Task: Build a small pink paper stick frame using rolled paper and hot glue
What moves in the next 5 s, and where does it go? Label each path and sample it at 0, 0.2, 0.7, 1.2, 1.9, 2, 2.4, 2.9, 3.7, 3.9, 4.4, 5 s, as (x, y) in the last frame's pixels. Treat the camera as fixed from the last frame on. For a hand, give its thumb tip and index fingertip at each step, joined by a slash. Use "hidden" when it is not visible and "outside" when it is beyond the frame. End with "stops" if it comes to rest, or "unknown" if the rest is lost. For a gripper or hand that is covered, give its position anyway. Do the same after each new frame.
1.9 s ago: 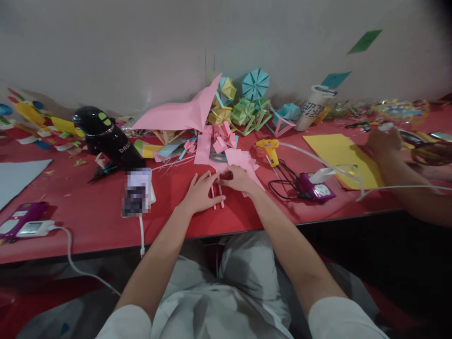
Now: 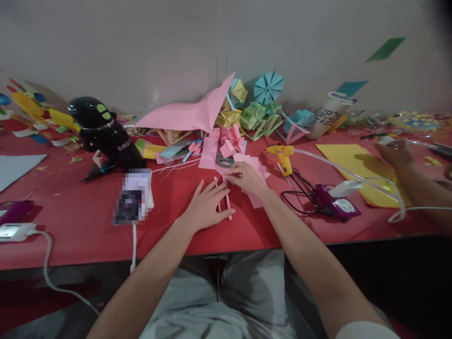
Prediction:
long pink paper strip: (210, 149) (210, 149) (210, 149) (210, 149) (210, 149) (210, 149) (210, 149) (210, 149) (210, 149) (210, 149) (206, 154) (227, 158)
left hand: (235, 211)/(231, 191) (235, 212)/(231, 191) (235, 211)/(231, 191) (236, 212)/(231, 190) (235, 211)/(231, 189) (235, 211)/(230, 189) (232, 206)/(231, 188) (219, 181)/(223, 176) (236, 176)/(234, 166) (212, 168)/(213, 162) (205, 167)/(208, 166) (222, 170)/(216, 153)
right hand: (225, 176)/(222, 177) (224, 176)/(222, 177) (223, 176)/(221, 177) (223, 177)/(221, 176) (223, 177)/(221, 176) (224, 175)/(222, 174) (256, 160)/(252, 160) unknown

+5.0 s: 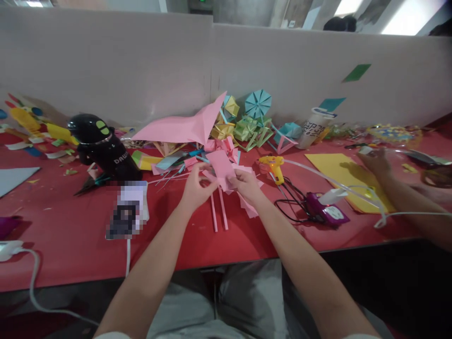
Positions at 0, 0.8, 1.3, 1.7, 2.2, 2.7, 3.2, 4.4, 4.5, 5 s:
long pink paper strip: (222, 169) (214, 187) (213, 193) (215, 195) (214, 197) (217, 199) (217, 200) (215, 199) (215, 198) (214, 209)
left hand: (217, 181)/(211, 165) (204, 185)/(206, 180) (211, 187)/(210, 186) (214, 187)/(213, 185) (214, 191)/(212, 188) (218, 193)/(217, 190) (215, 191)/(216, 193) (215, 190)/(214, 194) (214, 190)/(213, 194) (221, 196)/(217, 200)
right hand: (224, 177)/(224, 178) (227, 185)/(223, 181) (224, 187)/(218, 180) (222, 189)/(218, 184) (221, 189)/(220, 188) (219, 192)/(218, 190) (218, 193)/(217, 192) (220, 188)/(224, 190) stops

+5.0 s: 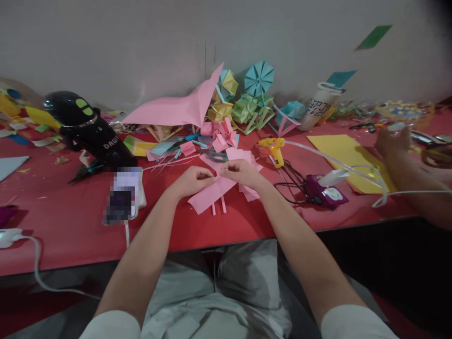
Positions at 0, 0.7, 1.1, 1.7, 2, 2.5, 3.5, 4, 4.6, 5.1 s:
long pink paper strip: (211, 194) (213, 191) (215, 195) (216, 196) (215, 199) (215, 198) (221, 176) (220, 169) (210, 174) (214, 179)
left hand: (218, 180)/(214, 185) (218, 173)/(215, 178) (220, 174)/(216, 180) (218, 171)/(214, 175) (218, 173)/(215, 177) (218, 174)/(215, 178) (218, 173)/(215, 178) (205, 171)/(207, 173) (200, 167)/(198, 168) (208, 171)/(206, 174)
right hand: (217, 173)/(223, 175) (218, 167)/(222, 171) (217, 169)/(219, 171) (216, 172)/(217, 174) (216, 170)/(218, 174) (216, 169)/(221, 174) (231, 152)/(231, 158) (235, 149)/(235, 155) (223, 167)/(222, 164) (218, 172)/(219, 173)

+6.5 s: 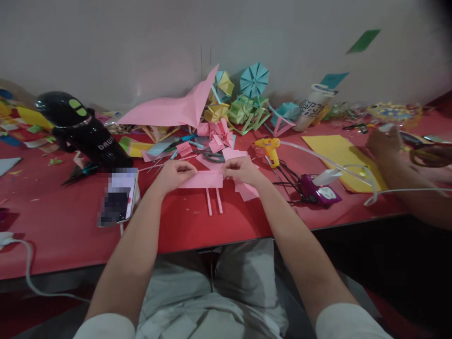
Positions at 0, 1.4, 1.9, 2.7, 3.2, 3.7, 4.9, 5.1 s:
long pink paper strip: (202, 180) (205, 186) (211, 175) (210, 178) stops
left hand: (198, 173)/(197, 175) (205, 176)/(205, 177) (190, 174)/(189, 175) (205, 172)/(206, 170) (207, 176)/(208, 171) (206, 173)/(206, 172) (211, 176)/(209, 174) (211, 175)/(208, 175)
right hand: (221, 173)/(222, 174) (209, 177)/(207, 178) (220, 168)/(218, 169) (215, 172)/(212, 169) (216, 175)/(213, 172) (215, 175)/(210, 172) stops

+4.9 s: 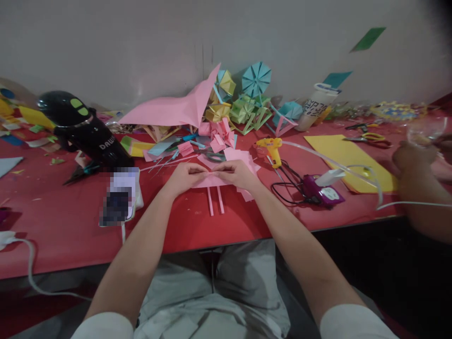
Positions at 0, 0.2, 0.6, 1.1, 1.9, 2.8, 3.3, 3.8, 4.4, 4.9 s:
long pink paper strip: (211, 181) (211, 180) (211, 180) (212, 183) (211, 180) (209, 174) (207, 173) (207, 172) (207, 173) (206, 177)
left hand: (213, 175)/(211, 174) (212, 175)/(209, 175) (210, 174)/(209, 174) (209, 176)/(211, 175) (208, 174)/(209, 172) (202, 170)/(201, 164) (196, 171)/(195, 164) (193, 171)/(193, 164) (199, 164)/(197, 164) (203, 172)/(201, 168)
right hand: (213, 174)/(211, 172) (213, 173)/(211, 172) (214, 172)/(211, 172) (214, 173)/(212, 174) (217, 175)/(210, 172) (219, 169)/(212, 165) (221, 168)/(215, 162) (222, 166)/(218, 162) (223, 168)/(217, 163) (220, 170)/(215, 166)

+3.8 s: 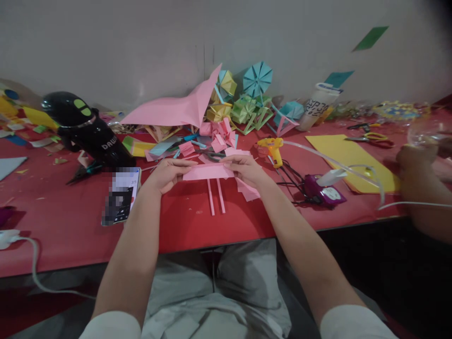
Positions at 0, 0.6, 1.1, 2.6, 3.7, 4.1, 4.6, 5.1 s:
long pink paper strip: (208, 171) (208, 173) (208, 176) (212, 181) (211, 177) stops
left hand: (194, 170)/(195, 164) (200, 164)/(199, 164) (205, 171)/(202, 168) (214, 175)/(213, 174) (207, 173)/(206, 172) (204, 173)/(205, 170) (203, 168)/(203, 168) (202, 169)/(201, 167)
right hand: (223, 166)/(220, 162) (224, 168)/(218, 162) (221, 169)/(217, 166) (212, 174)/(211, 173) (217, 170)/(215, 169) (219, 169)/(216, 168) stops

